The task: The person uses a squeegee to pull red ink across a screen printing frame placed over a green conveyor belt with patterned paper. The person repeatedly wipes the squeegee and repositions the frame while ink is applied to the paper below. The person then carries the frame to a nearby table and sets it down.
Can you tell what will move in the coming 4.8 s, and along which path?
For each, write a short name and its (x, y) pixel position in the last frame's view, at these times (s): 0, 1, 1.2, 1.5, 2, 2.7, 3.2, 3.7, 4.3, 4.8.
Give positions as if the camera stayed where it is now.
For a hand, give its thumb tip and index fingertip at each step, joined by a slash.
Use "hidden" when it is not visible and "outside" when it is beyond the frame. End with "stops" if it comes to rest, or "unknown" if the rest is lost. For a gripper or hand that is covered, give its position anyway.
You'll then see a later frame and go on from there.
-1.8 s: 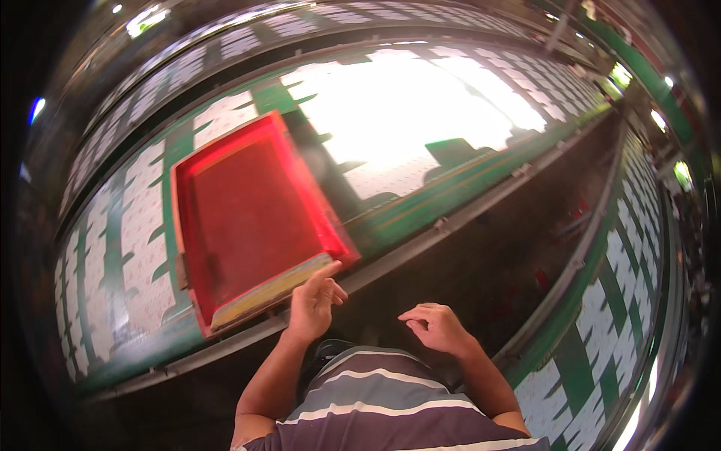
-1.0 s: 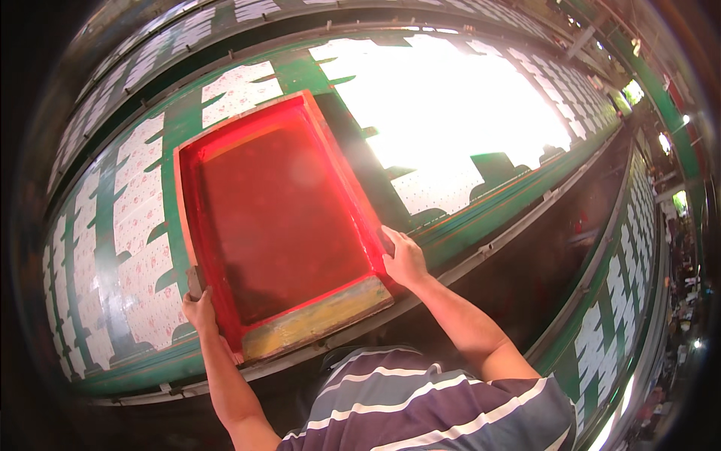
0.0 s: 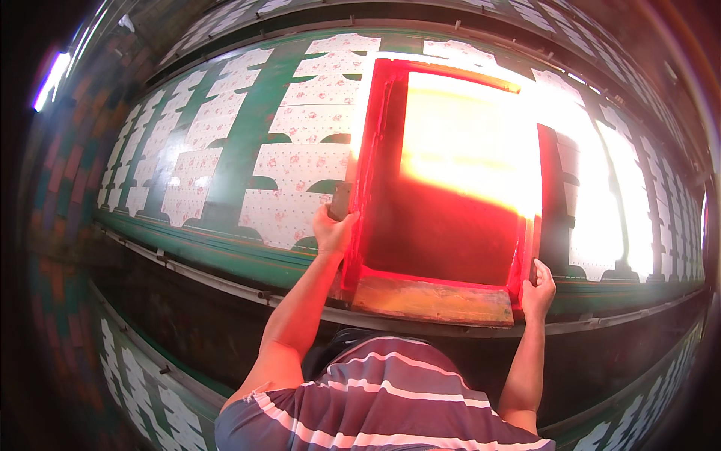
red screen printing frame: (451, 186) (475, 194) (470, 198) (470, 208) (471, 204) (476, 177) (474, 170) (475, 194) (476, 204) (478, 195)
wooden squeegee: (434, 302) (460, 299) (467, 292) (476, 295) (475, 274) (476, 118) (476, 97) (479, 159) (474, 282) (481, 302)
left hand: (356, 211)/(343, 206) (383, 215)/(367, 211) (388, 211)/(370, 207) (388, 205)/(372, 196) (382, 207)/(370, 197) (369, 219)/(361, 214) (368, 221)/(361, 216) (368, 212)/(363, 208) (378, 198)/(362, 192) (378, 204)/(360, 202)
right hand: (527, 280)/(534, 261) (484, 312)/(479, 296) (476, 299)/(466, 285) (485, 298)/(472, 289) (482, 278)/(471, 261) (479, 124)/(467, 118) (479, 99)/(467, 95) (486, 163)/(472, 159) (478, 285)/(464, 275) (481, 308)/(487, 288)

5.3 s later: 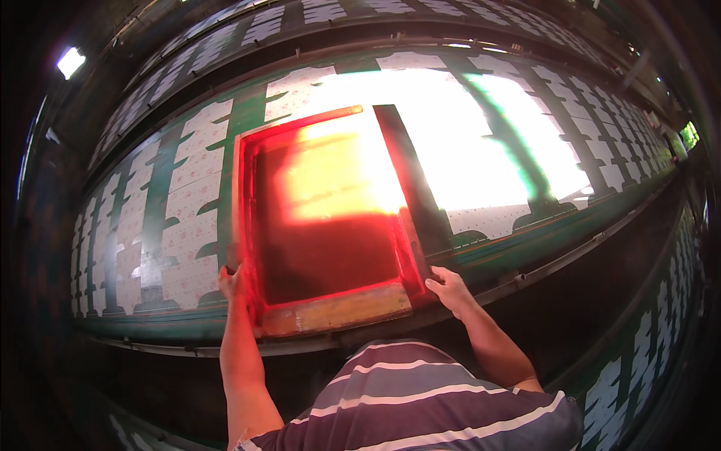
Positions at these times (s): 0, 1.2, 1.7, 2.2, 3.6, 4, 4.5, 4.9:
red screen printing frame: (324, 216) (384, 178) (460, 177) (466, 177) (480, 196) (477, 186) (469, 186) (462, 175)
wooden squeegee: (336, 311) (336, 311) (336, 311) (336, 311) (507, 272) (491, 234) (453, 153) (438, 112)
left hand: (241, 262)/(234, 266) (288, 239)/(283, 239) (392, 226)/(382, 227) (409, 224)/(396, 226) (410, 216)/(394, 214) (407, 219)/(392, 217) (395, 235)/(392, 231) (395, 238)/(394, 232)
right hand: (426, 281)/(431, 268) (492, 247)/(490, 244) (545, 233)/(543, 232) (550, 233)/(548, 229) (516, 267)/(501, 261) (498, 231)/(486, 222) (461, 149)/(454, 145) (451, 110)/(433, 104)

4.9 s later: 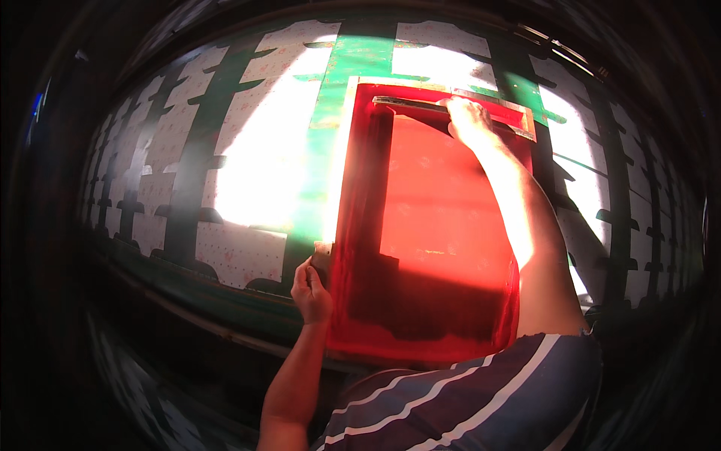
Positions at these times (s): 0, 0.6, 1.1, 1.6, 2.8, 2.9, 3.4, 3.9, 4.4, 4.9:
red screen printing frame: (434, 216) (435, 216) (435, 214) (434, 214) (437, 257) (438, 258) (442, 234) (444, 241) (449, 237) (492, 230)
wooden squeegee: (453, 113) (430, 122) (399, 212) (461, 106) (431, 337) (428, 346) (428, 361) (435, 362) stops
left hand: (308, 267)/(314, 257) (309, 269)/(312, 260) (307, 267)/(311, 257) (307, 269)/(312, 260) (321, 247)/(317, 235) (327, 245)/(315, 232) (330, 247)/(316, 242) (319, 249)/(312, 247) (322, 253)/(318, 250) (356, 249)/(351, 247)
right hand: (463, 120)/(441, 104) (437, 127)/(412, 123) (404, 224)/(405, 227) (467, 113)/(451, 101) (444, 336)/(426, 321) (439, 344)/(423, 330) (421, 372)/(427, 352) (504, 325)/(518, 308) (512, 325)/(519, 310) (546, 316)/(552, 307)

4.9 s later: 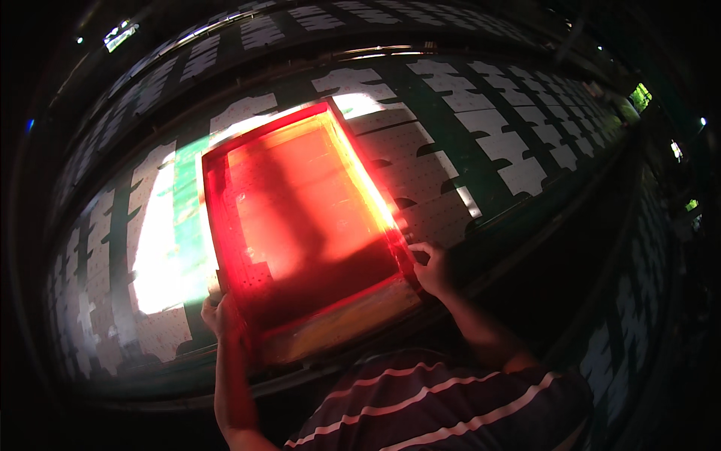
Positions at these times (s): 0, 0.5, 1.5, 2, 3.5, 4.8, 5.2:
red screen printing frame: (302, 223) (388, 195) (411, 188) (416, 195) (411, 194) (421, 201) (421, 194)
wooden squeegee: (342, 324) (342, 324) (460, 267) (467, 254) (381, 133) (446, 224) (460, 256)
left hand: (227, 292)/(223, 292) (334, 256)/(330, 257) (361, 247)/(343, 253) (360, 235)/(345, 244) (353, 258)/(347, 262) (347, 241)/(337, 244) (359, 237)/(336, 242)
right hand: (412, 259)/(410, 248) (487, 228)/(484, 208) (484, 266)/(469, 260) (475, 249)/(457, 252) (385, 132)/(370, 129) (455, 225)/(434, 224) (459, 272)/(450, 260)

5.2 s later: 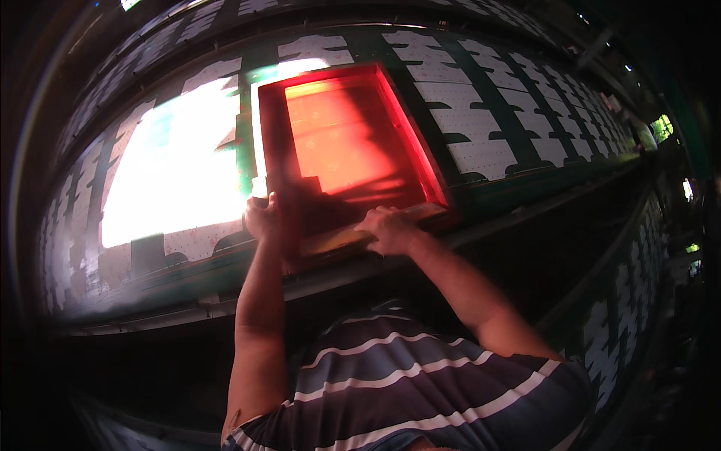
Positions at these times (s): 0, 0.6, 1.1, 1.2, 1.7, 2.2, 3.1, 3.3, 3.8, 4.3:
red screen printing frame: (347, 158) (348, 153) (345, 156) (346, 156) (368, 136) (442, 130) (463, 131) (461, 134) (468, 129) (470, 129)
wooden squeegee: (374, 229) (373, 241) (373, 241) (373, 241) (373, 241) (373, 241) (373, 241) (373, 241) (501, 190) (508, 193)
left hand: (272, 193)/(253, 196) (263, 204)/(251, 210) (260, 212)/(247, 215) (263, 214)/(253, 216) (273, 195)/(269, 200) (389, 167)/(380, 168) (421, 170)/(402, 171) (422, 169)/(404, 171) (429, 157)/(407, 158) (428, 152)/(411, 152)
right hand: (367, 245)/(359, 230) (435, 204)/(438, 186) (439, 203)/(438, 182) (439, 203)/(436, 184) (458, 185)/(456, 172) (508, 174)/(508, 168) (529, 177)/(528, 168) (526, 188)/(524, 170) (514, 191)/(501, 185) (515, 192)/(501, 190)

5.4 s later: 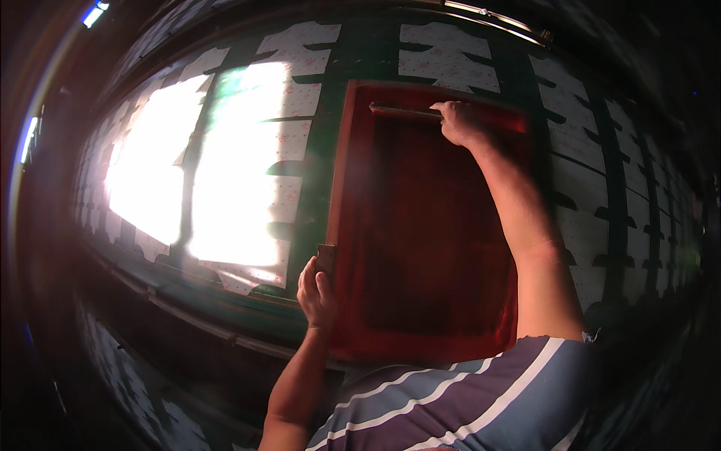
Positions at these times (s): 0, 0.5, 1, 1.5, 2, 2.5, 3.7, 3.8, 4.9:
red screen printing frame: (434, 220) (426, 217) (431, 230) (432, 236) (435, 231) (436, 245) (481, 251) (486, 246) (577, 248)
wooden squeegee: (448, 116) (453, 120) (451, 231) (444, 314) (429, 309) (422, 320) stops
left hand: (319, 272)/(312, 257) (324, 270)/(316, 257) (326, 254)/(323, 244) (352, 249)/(326, 231) (342, 251)/(324, 244) (334, 256)/(319, 252) (344, 258)/(340, 258) (351, 255)/(347, 254) (504, 277)/(493, 275)
right hand: (444, 118)/(430, 107) (450, 129)/(439, 116) (447, 253)/(431, 240) (424, 348)/(415, 333) (424, 366)/(428, 346) (512, 321)/(524, 305) (543, 317)/(546, 307) (548, 315)/(550, 306) (599, 307)/(602, 301)

